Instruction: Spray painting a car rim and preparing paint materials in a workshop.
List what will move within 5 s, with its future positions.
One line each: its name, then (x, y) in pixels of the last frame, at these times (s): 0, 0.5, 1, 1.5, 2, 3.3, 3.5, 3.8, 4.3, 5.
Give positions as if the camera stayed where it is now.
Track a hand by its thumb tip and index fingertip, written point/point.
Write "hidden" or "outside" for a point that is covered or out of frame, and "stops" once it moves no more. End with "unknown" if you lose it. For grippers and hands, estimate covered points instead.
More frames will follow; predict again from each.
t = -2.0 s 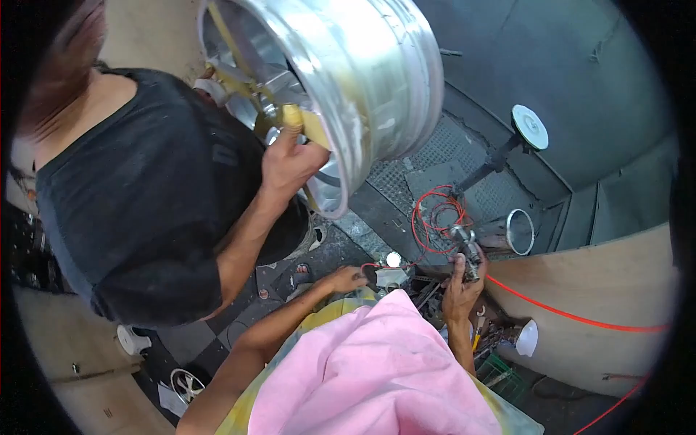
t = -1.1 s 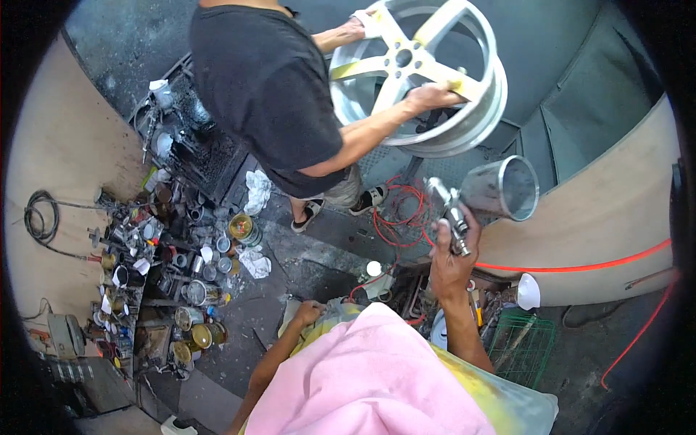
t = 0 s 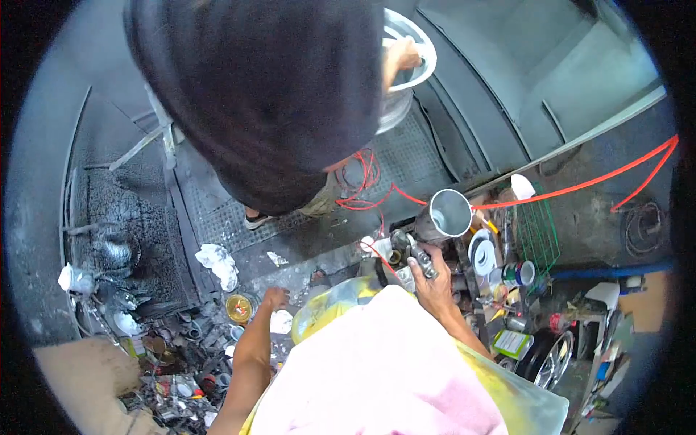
silver five-spoke car rim: (402, 71) (402, 71) (402, 71) (368, 19) (354, 24) (348, 32) (345, 28) (348, 21) (347, 20) (344, 27)
spray gun with bare metal cup: (422, 239) (412, 235) (419, 208) (431, 116) (402, 98) (404, 94) (401, 87) (392, 86) (382, 79) (389, 75)
left hand: (287, 295)/(290, 297) (341, 267)/(341, 271) (364, 208)/(366, 212) (360, 97)/(349, 84) (344, 104)/(340, 97) (370, 97)/(352, 90) (352, 102)/(345, 99) (349, 92)/(346, 94) (342, 90)/(338, 93) (359, 101)/(356, 98)
right hand: (412, 262)/(420, 247) (404, 258)/(409, 241) (414, 233)/(419, 214) (424, 133)/(429, 119) (399, 115)/(402, 102) (403, 107)/(407, 100) (400, 100)/(403, 93) (392, 102)/(394, 89) (384, 97)/(383, 84) (388, 92)/(389, 83)

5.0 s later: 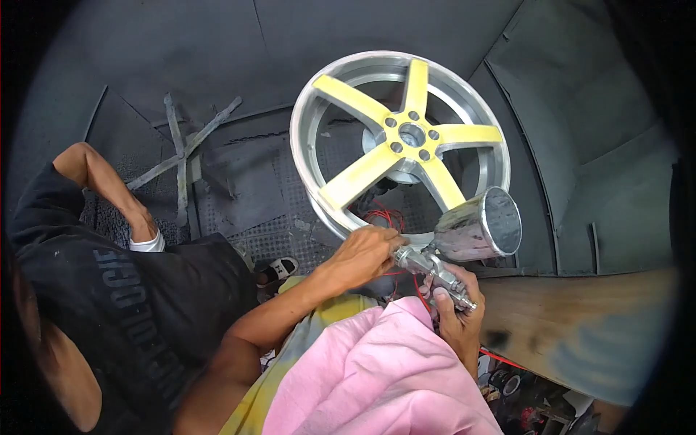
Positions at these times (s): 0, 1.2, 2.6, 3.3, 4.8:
spray gun with bare metal cup: (446, 256) (473, 180) (439, 269) (412, 389) outside
red air hose: (383, 221) (383, 221) (383, 221) (383, 221) (336, 385)
left hand: (397, 257)/(395, 248) (384, 198)/(364, 173) (378, 200)/(366, 164) (372, 392)/(372, 380) outside
right hand: (436, 290)/(443, 268) (463, 192)/(465, 188) (425, 300)/(433, 277) (407, 409)/(412, 389) outside

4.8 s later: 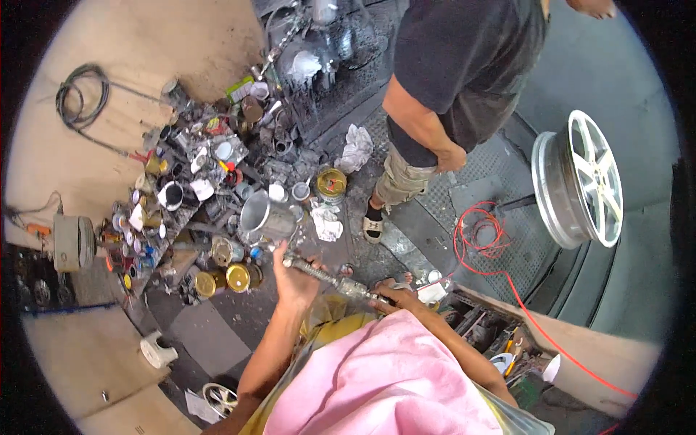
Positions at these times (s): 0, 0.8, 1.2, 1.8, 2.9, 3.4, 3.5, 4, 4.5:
spray gun with bare metal cup: (291, 252) (286, 229) (265, 226) (313, 240) (411, 256) (318, 225) (305, 212) (314, 124) (379, 116)
red air hose: (481, 239) (502, 244) (503, 247) (477, 240) (488, 236) (465, 210) (452, 199) (412, 155) (426, 147)
left hand: (281, 243)/(301, 248) (276, 221)/(294, 226) (254, 218)/(270, 225) (303, 246)/(320, 239) (405, 283)/(386, 255) (323, 241)/(313, 231) (311, 225)/(303, 217) (317, 124)/(321, 138) (294, 43)/(283, 37)
right hand: (373, 306)/(371, 292) (357, 300)/(355, 291) (368, 298)/(370, 292) (369, 305)/(378, 296) (483, 291)/(477, 286) (371, 237)/(377, 234) (355, 226)/(363, 221) (310, 154)/(324, 146) (364, 140)/(375, 142)

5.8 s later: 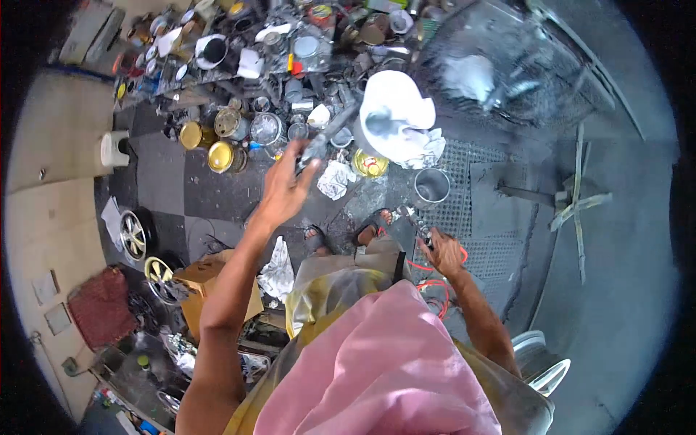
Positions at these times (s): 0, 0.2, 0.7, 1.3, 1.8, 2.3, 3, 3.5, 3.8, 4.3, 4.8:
spray gun with bare metal cup: (422, 215) (398, 202) (318, 182) (319, 177) (319, 179) (312, 180) stops
spray gun with paper filter in its cup: (353, 117) (277, 153) (245, 175) (257, 172) (261, 167) (250, 168) (248, 173) (251, 172) (255, 171) (281, 165) (284, 168)
red air hose: (437, 285) (431, 258) (386, 178) (394, 154) (386, 168) (371, 183) (346, 194) (310, 197) (306, 204) (318, 214) (318, 214)
left hand: (318, 162)/(305, 143) (265, 193)/(256, 181) (255, 193)/(256, 198) (267, 171)/(270, 182) (266, 161)/(272, 170) (253, 160)/(261, 162) (247, 164)/(255, 172) (253, 164)/(260, 172) (262, 166)/(266, 170) (294, 169)/(291, 172) (283, 174)/(291, 178)
right hand: (420, 242)/(432, 234) (398, 223)/(409, 216) (329, 193)/(331, 184) (324, 187)/(330, 180) (332, 185)/(331, 174) (321, 182)/(314, 169) (314, 195)/(316, 186) (302, 198)/(304, 191) (305, 199)/(303, 207) (366, 132)/(374, 128) (342, 132)/(347, 130)

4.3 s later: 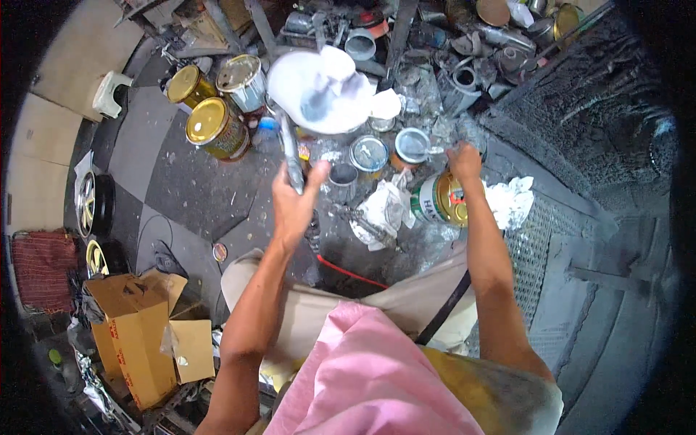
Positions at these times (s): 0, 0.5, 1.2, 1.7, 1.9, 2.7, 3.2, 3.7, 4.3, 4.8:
spray gun with paper filter in its cup: (299, 141) (304, 146) (315, 142) (316, 143) (317, 146) (314, 146) (311, 144) (309, 142) (300, 141) (287, 136)
paint stirring stick: (434, 150) (419, 139) (417, 140) (420, 139) (419, 138) (418, 140) (420, 138) (421, 139) (424, 138) (417, 139)
left hand: (324, 163)/(313, 172) (298, 164)/(310, 182) (309, 160)/(319, 180) (310, 163)/(318, 183) (313, 166)/(320, 185) (308, 165)/(317, 188) (307, 164)/(316, 184) (305, 162)/(315, 184) (299, 160)/(311, 179) (281, 155)/(298, 174)
right hand: (447, 151)/(459, 149) (419, 133)/(426, 135) (418, 137)/(420, 136) (423, 135)/(428, 135) (421, 130)/(424, 129) (422, 131)/(424, 133) (422, 128)/(427, 131) (424, 131)/(431, 134) (427, 130)/(431, 132) (419, 134)/(420, 132)

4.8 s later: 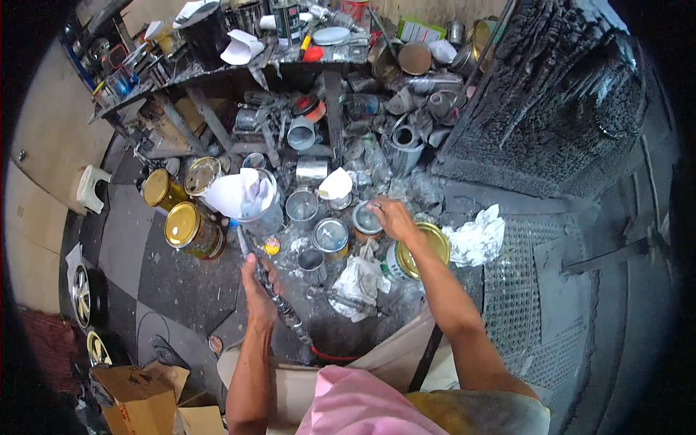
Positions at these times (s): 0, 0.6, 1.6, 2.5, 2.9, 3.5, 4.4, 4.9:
spray gun with paper filter in its cup: (250, 237) (194, 254) (123, 262) (129, 234) (133, 232) (128, 233) (152, 210) (162, 204)
paint stirring stick: (371, 211) (387, 198) (381, 198) stops
small white paper strainer: (335, 184) (335, 184) (335, 184) (347, 178) (374, 141) (411, 84) (438, 24) (450, 33)
left hand: (248, 255)/(266, 269) (189, 266)/(221, 275) (115, 279)/(154, 278) (126, 246)/(159, 251) (128, 242)/(157, 247) (123, 247)/(154, 252) (149, 219)/(173, 233) (163, 214)/(182, 225)
right hand: (371, 206)/(373, 203) (392, 200)/(398, 198) (368, 218)/(369, 211) (349, 200)/(347, 199) (382, 150)/(382, 142) (419, 90)/(419, 80) (441, 24)/(445, 16) (456, 29)/(458, 26)

